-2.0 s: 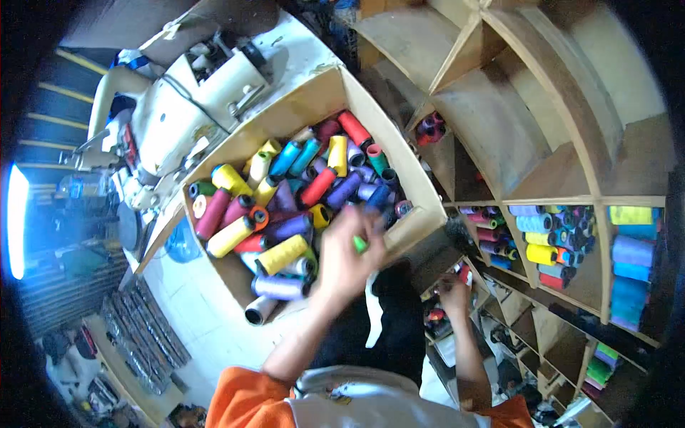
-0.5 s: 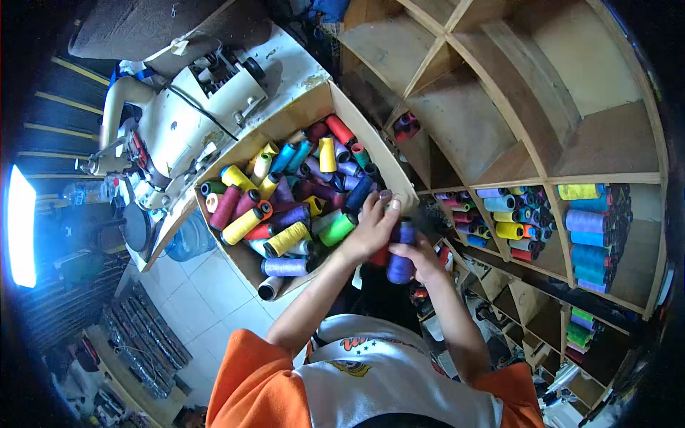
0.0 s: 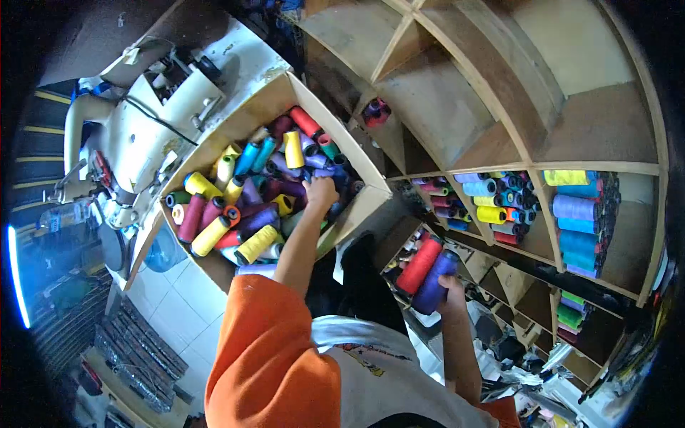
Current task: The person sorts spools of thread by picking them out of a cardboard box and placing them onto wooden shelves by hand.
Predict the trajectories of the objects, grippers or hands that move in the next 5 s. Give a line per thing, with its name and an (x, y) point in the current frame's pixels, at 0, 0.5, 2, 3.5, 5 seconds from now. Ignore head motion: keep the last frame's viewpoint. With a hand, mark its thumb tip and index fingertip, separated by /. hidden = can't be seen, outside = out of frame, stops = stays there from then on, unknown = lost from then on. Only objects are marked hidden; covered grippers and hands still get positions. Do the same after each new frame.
red thread spool: (418, 265) (402, 245) (451, 245) (440, 249) (392, 222)
dark purple thread spool: (435, 282) (423, 255) (464, 263) (454, 257) hidden
navy blue thread spool: (337, 182) (389, 226) (439, 231) (415, 256) (374, 223)
lavender thread spool: (307, 144) (307, 144) (337, 171) (395, 249) (363, 212)
yellow thread spool: (293, 150) (293, 150) (326, 173) (425, 265) (381, 227)
left hand: (335, 193)/(326, 180) (378, 245)/(382, 207) (328, 184)/(332, 157) (395, 262)/(412, 236) (370, 221)/(382, 209)
right hand: (442, 279)/(423, 245) (437, 250)/(409, 208) (475, 260)/(439, 225) (446, 252)/(444, 241) (417, 125)/(425, 121)

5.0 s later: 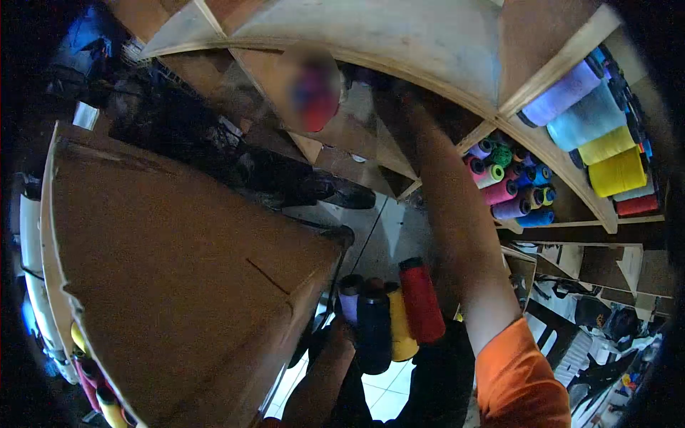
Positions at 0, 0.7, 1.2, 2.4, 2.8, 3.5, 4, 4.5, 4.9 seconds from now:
red thread spool: (422, 301) (418, 290) (421, 199) (392, 96) stops
navy blue thread spool: (374, 330) (377, 320) (387, 312) (402, 296) (371, 116) hidden hidden hidden hidden
lavender thread spool: (350, 301) (351, 293) (363, 288) (376, 288) (383, 281) (376, 283) (380, 208) (356, 84) (357, 84)
yellow thread spool: (399, 322) (401, 314) (411, 309) (419, 306) (406, 283) (399, 284) (393, 282) (383, 277) (388, 273)
left hand: (374, 312)/(395, 270) (368, 313)/(394, 268) (370, 312)/(398, 263) (380, 296)/(388, 261) (395, 288)/(393, 253) (389, 297)/(388, 256) (362, 261)/(389, 255) (373, 268)/(374, 246) (392, 276)/(386, 253)
right hand: (380, 74)/(391, 63) (396, 242)/(404, 221) (437, 186)/(439, 157) (394, 288)/(399, 261) (372, 111)/(381, 92) (358, 75)/(367, 63) (381, 179)/(387, 171) (350, 56)/(352, 45) (352, 59)/(356, 44)

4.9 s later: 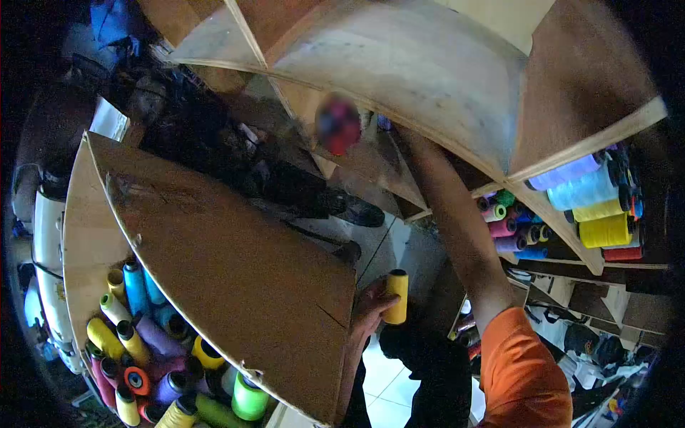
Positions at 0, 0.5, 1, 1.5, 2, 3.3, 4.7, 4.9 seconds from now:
yellow thread spool: (396, 296) (392, 277) (374, 127) stops
yellow thread spool: (133, 342) (133, 342) (133, 342) (133, 342) hidden (198, 404) hidden hidden
sky blue thread spool: (135, 289) (135, 289) (135, 289) (135, 289) (135, 289) (74, 310) hidden outside
left hand: (398, 298)/(394, 276) (401, 294)/(380, 262) (391, 295)/(365, 269) outside (139, 319)/(104, 286) (87, 373)/(71, 346) (187, 267)/(186, 256) (173, 268)/(173, 260)
right hand: (382, 96)/(387, 81) (394, 267)/(400, 258) (367, 103)/(369, 87) (423, 279)/(424, 272) (473, 394)/(471, 387) unknown

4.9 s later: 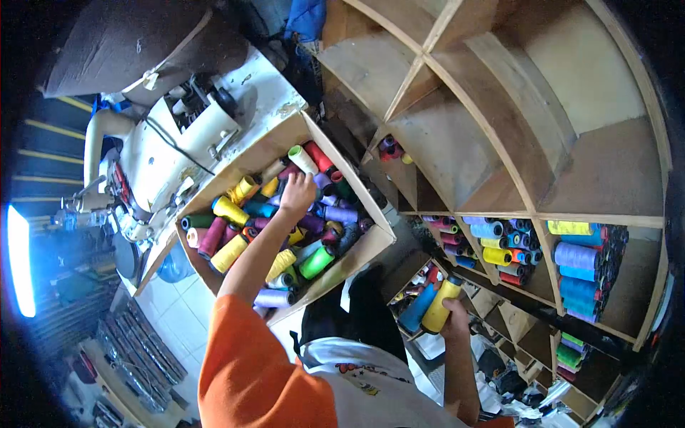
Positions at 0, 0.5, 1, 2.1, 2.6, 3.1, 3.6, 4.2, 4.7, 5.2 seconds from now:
yellow thread spool: (441, 305) (435, 307) (386, 276) (408, 165) stops
sky blue thread spool: (418, 307) (414, 310) (377, 320) (397, 248) (393, 240) (414, 214) (423, 170) (423, 179) (423, 179) hidden
teal thread spool: hidden hidden (356, 289) (380, 260) (374, 252) (380, 239) (383, 240) (383, 239) (394, 281) (498, 345)
cream thread spool: (303, 160) (290, 172) hidden (397, 250) (391, 240) (390, 236) (393, 238) (395, 234) (468, 256) (539, 373)
left hand: (310, 191)/(307, 187) (312, 185)/(310, 169) (362, 290)/(377, 258) (387, 258)/(401, 249) (382, 246)/(390, 235) (384, 238)/(387, 231) (388, 241)/(391, 232) (387, 237)/(391, 227) (406, 284)/(406, 275) (522, 352)/(524, 311)
right hand: (444, 304)/(435, 285) (435, 307)/(430, 285) (365, 291)/(358, 263) (404, 171)/(412, 165) (400, 173)/(405, 172) (400, 222)/(408, 212) (414, 167)/(420, 166) (394, 239)/(393, 234) (471, 256)/(465, 248) (512, 365)/(553, 357)

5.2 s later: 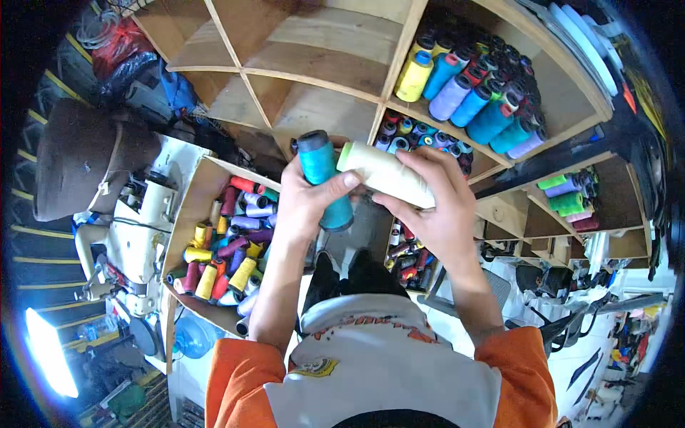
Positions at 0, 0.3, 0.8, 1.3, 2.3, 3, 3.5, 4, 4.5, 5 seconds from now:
teal thread spool: (324, 182) (320, 200) (310, 218) (300, 217) (343, 225) (342, 216) (360, 235) (333, 232) (333, 233) (335, 227)
cream thread spool: (387, 174) (375, 203) (362, 224) (355, 233) (374, 184) (366, 184) (362, 214) (336, 163) (325, 152) (325, 153)
left hand: (359, 174)/(343, 148) (356, 210)/(342, 178) (341, 231)/(333, 201) (321, 236)/(322, 198) (341, 220)/(341, 194) (349, 215)/(336, 196) (346, 235)/(354, 222) (343, 231)/(337, 226) (341, 229)/(335, 227) (339, 219)/(341, 212)
right hand: (383, 200)/(405, 156) (374, 234)/(385, 190) (383, 207)/(378, 208) (378, 196)/(377, 195) (391, 184)/(373, 182) (378, 202)/(381, 189) (378, 227)/(370, 208) (335, 171)/(340, 165) (324, 160)/(330, 154) (364, 248)/(357, 247)

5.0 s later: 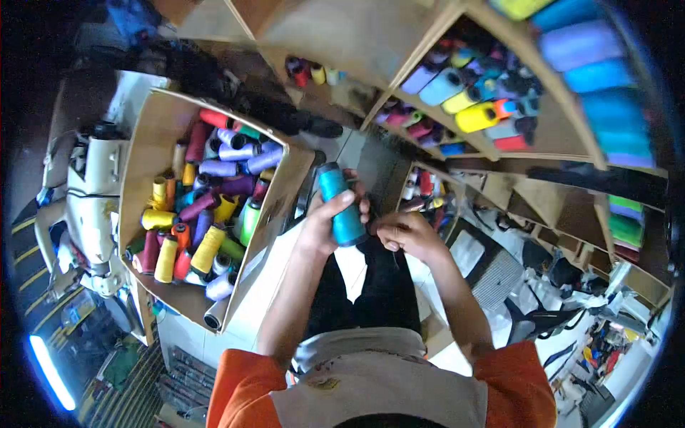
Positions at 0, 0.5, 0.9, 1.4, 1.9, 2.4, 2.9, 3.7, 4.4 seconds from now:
teal thread spool: (340, 204) outside (444, 312) outside (578, 361) (462, 374) (362, 225) (349, 221) (366, 225)
yellow spool with orange core: (166, 260) (166, 260) (166, 260) (166, 260) (166, 260) (166, 260) (166, 260) (175, 249) (170, 234)
left hand: (350, 195)/(352, 175) outside/(516, 295) (434, 340)/(384, 235) unknown
right hand: (381, 234)/(370, 227) (490, 248)/(461, 247) (573, 318)/(545, 236) outside/(525, 382) unknown

